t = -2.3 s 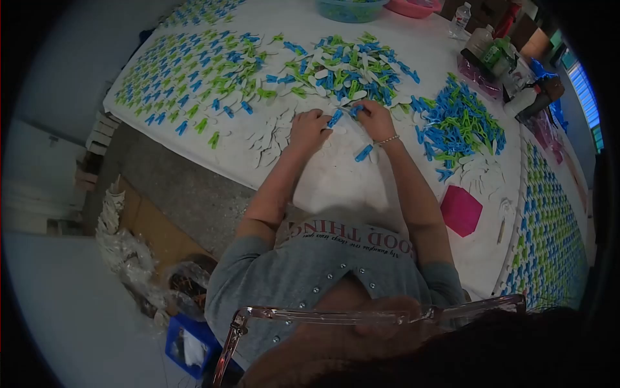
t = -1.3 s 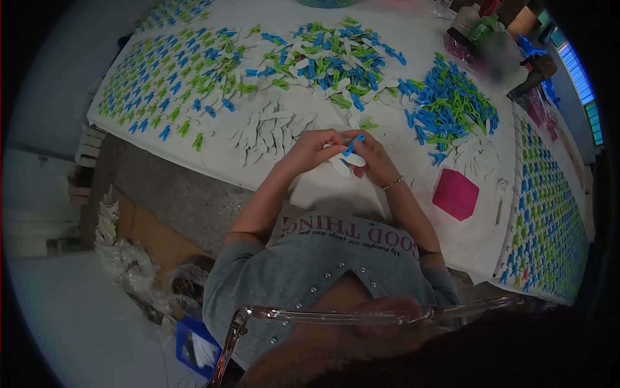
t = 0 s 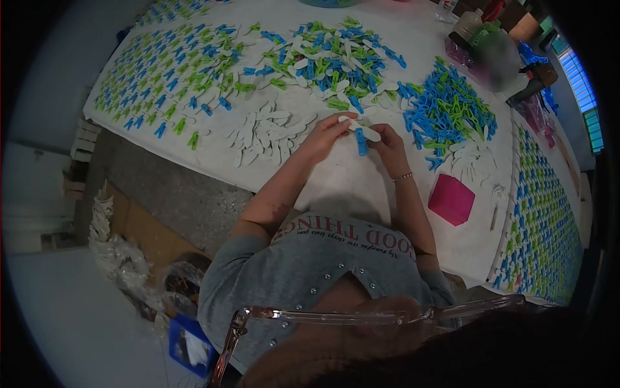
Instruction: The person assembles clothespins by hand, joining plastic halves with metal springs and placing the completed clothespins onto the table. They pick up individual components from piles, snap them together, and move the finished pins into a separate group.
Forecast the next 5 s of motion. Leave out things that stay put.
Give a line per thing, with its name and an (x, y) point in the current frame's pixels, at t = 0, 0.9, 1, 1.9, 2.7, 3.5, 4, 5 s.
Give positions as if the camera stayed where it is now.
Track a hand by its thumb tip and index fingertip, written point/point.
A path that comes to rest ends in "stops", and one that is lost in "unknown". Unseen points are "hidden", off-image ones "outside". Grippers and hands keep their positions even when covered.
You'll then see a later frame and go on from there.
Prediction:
bunch of blue and green clothespins: hidden (345, 101) (342, 98) (374, 139) (379, 139) (409, 137) (391, 131) (408, 96)
bunch of white strips: hidden hidden hidden (367, 116) (360, 121) (351, 141) (369, 157) hidden
left hand: (348, 118)/(354, 120) (278, 107)/(264, 98) (288, 111)/(275, 100) (361, 94)/(367, 103) (372, 122)/(367, 131) (370, 150)/(363, 150) (376, 160)/(371, 156) (291, 104)/(278, 93)
right hand: (371, 136)/(370, 130) (346, 108)/(357, 87) (338, 106)/(352, 84) (377, 127)/(374, 118) (391, 122)/(376, 118) (420, 124)/(414, 119) (395, 116)/(393, 109) (405, 104)/(410, 91)

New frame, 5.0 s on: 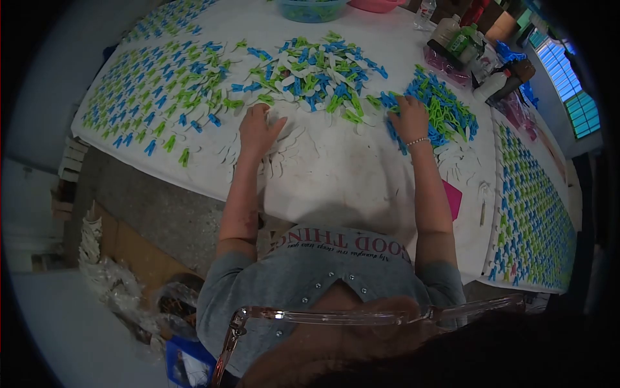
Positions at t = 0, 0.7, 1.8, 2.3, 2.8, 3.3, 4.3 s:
bunch of green clothespins: (354, 111) (362, 126) (365, 149) (366, 151) (365, 157) (379, 138) hidden
bunch of white strips: hidden hidden (357, 140) (361, 138) (354, 151) (327, 143) hidden
left hand: (281, 118)/(268, 107) (342, 147)/(337, 137) (357, 132)/(352, 129) (365, 144)/(356, 135) (362, 156)/(356, 139) (326, 132)/(321, 126) (345, 161)/(347, 145)
right hand: (389, 113)/(394, 100) (356, 118)/(359, 119) (367, 130)/(360, 128) (372, 130)/(366, 134) (379, 126)/(373, 133) (377, 127)/(375, 128) (419, 125)/(424, 112)

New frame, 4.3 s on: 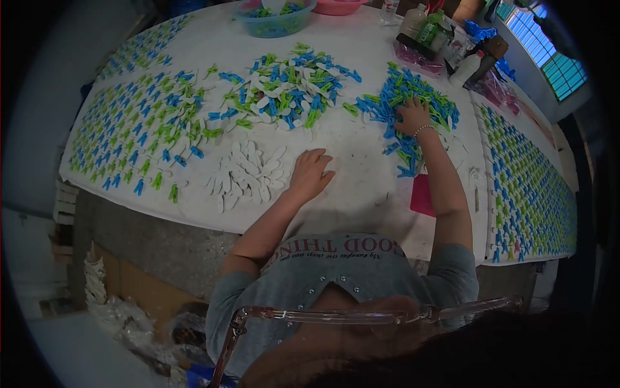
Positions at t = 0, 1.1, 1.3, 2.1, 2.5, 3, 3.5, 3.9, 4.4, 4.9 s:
bunch of blue and green clothespins: hidden (360, 131) (350, 143) (381, 150) hidden hidden hidden hidden hidden hidden
blue clothespin: hidden hidden (344, 207) (344, 207) (344, 207) (333, 187) hidden hidden hidden hidden
bunch of white strips: hidden hidden (351, 164) (342, 170) (342, 184) (319, 168) hidden hidden hidden hidden
bunch of blue and green clothespins: hidden hidden hidden hidden hidden hidden hidden (317, 107) (332, 154) (329, 155)
left hand: (331, 174)/(330, 158) (330, 143)/(325, 133) (334, 110)/(336, 109) (339, 163)/(338, 168) (347, 193)/(339, 179) (330, 172)/(327, 170) (249, 153)/(226, 137) (288, 166)/(272, 145) (328, 136)/(322, 136) (318, 136)/(317, 139)
right hand: (399, 124)/(402, 110) (354, 112)/(353, 120) (347, 126)/(344, 133) (394, 131)/(384, 134) (394, 129)/(406, 120) (336, 195)/(335, 188) (330, 115)/(342, 98) (311, 110)/(323, 99) (329, 158)/(336, 147) (329, 151)/(332, 147)

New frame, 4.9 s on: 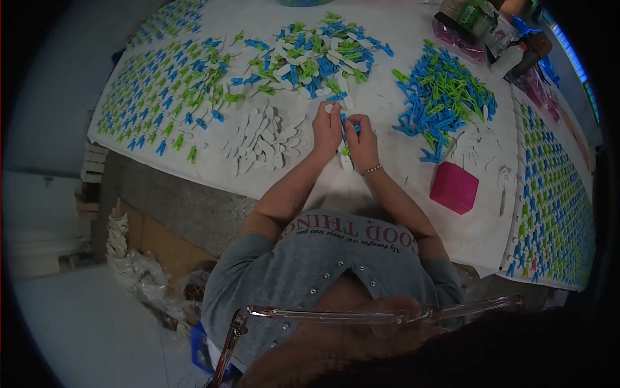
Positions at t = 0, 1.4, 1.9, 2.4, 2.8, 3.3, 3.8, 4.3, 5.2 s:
bunch of blue and green clothespins: hidden hidden (315, 72) (370, 108) (358, 122) (350, 116) (354, 113) (373, 112) hidden
left hand: (337, 107)/(337, 109) (316, 112)/(289, 88) (320, 113)/(296, 90) (319, 118)/(310, 95) (341, 103)/(335, 88) (337, 102)/(334, 87) (326, 88)/(304, 69) (372, 118)/(369, 112) (288, 93)/(288, 93)
right hand: (347, 122)/(352, 119) (307, 85)/(323, 53) (306, 75)/(323, 53) (366, 88)/(366, 86) (354, 126)/(358, 116) (355, 125)/(355, 110) (361, 114)/(357, 109) (389, 102)/(373, 99) (418, 98)/(431, 89)

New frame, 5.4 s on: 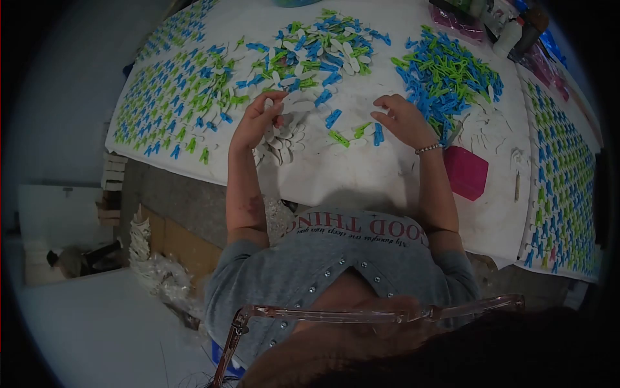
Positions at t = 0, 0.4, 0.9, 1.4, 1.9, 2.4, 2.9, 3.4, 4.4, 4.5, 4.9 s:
green clothespin: (338, 138) (338, 138) (340, 140) (379, 96) hidden hidden hidden hidden hidden hidden hidden
blue clothespin: (378, 134) (378, 134) (378, 134) (378, 134) (376, 129) (409, 101) hidden hidden hidden hidden hidden
bunch of white strips: hidden hidden (309, 137) (312, 123) (368, 114) (284, 78) (299, 98) (318, 87) hidden hidden hidden
left hand: (280, 103)/(284, 96) (252, 103)/(253, 100) (314, 138)/(308, 131) (321, 128)/(318, 125) (376, 118)/(367, 118) (286, 74)/(290, 74) (303, 94)/(301, 91) (316, 81)/(323, 82) (329, 81)/(336, 84) (332, 83)/(338, 88) (330, 98)/(333, 99)
right hand: (377, 113)/(380, 103) (352, 134)/(353, 120) (331, 129)/(335, 118) (389, 90)/(393, 90) (372, 136)/(384, 136) (404, 90)/(413, 88) (320, 93)/(327, 95) (408, 50)/(421, 48) (359, 112)/(367, 98) (360, 119)/(369, 103) (359, 122)/(371, 100)

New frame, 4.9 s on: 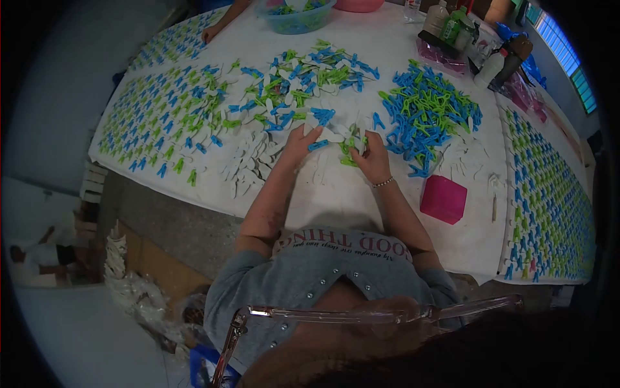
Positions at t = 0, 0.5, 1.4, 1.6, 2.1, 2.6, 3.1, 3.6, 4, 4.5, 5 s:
bunch of green clothespins: (354, 143) (350, 150) (350, 150) (348, 149) (349, 159) (346, 151) (349, 162) (336, 169) hidden hidden hidden
blue clothespin: hidden hidden hidden hidden hidden hidden hidden (361, 150) (361, 150) (346, 158) (360, 161)
left hand: (321, 129)/(324, 130) (342, 153)/(344, 152) (261, 133)/(240, 116) (329, 141)/(310, 128) (363, 132)/(348, 129) (341, 127)/(340, 132) (345, 139)/(345, 142) (311, 132)/(310, 134) (241, 135)/(243, 137) (326, 154)/(333, 146) (260, 140)/(258, 136)
right hand: (349, 154)/(360, 132) (362, 138)/(357, 129) (369, 136)/(380, 121) (351, 150)/(361, 133) (354, 152)/(362, 134) (366, 141)/(363, 132) (365, 141)/(357, 141) (330, 168)/(326, 166) (394, 125)/(409, 111) (352, 151)/(345, 152) (351, 159)/(355, 144)

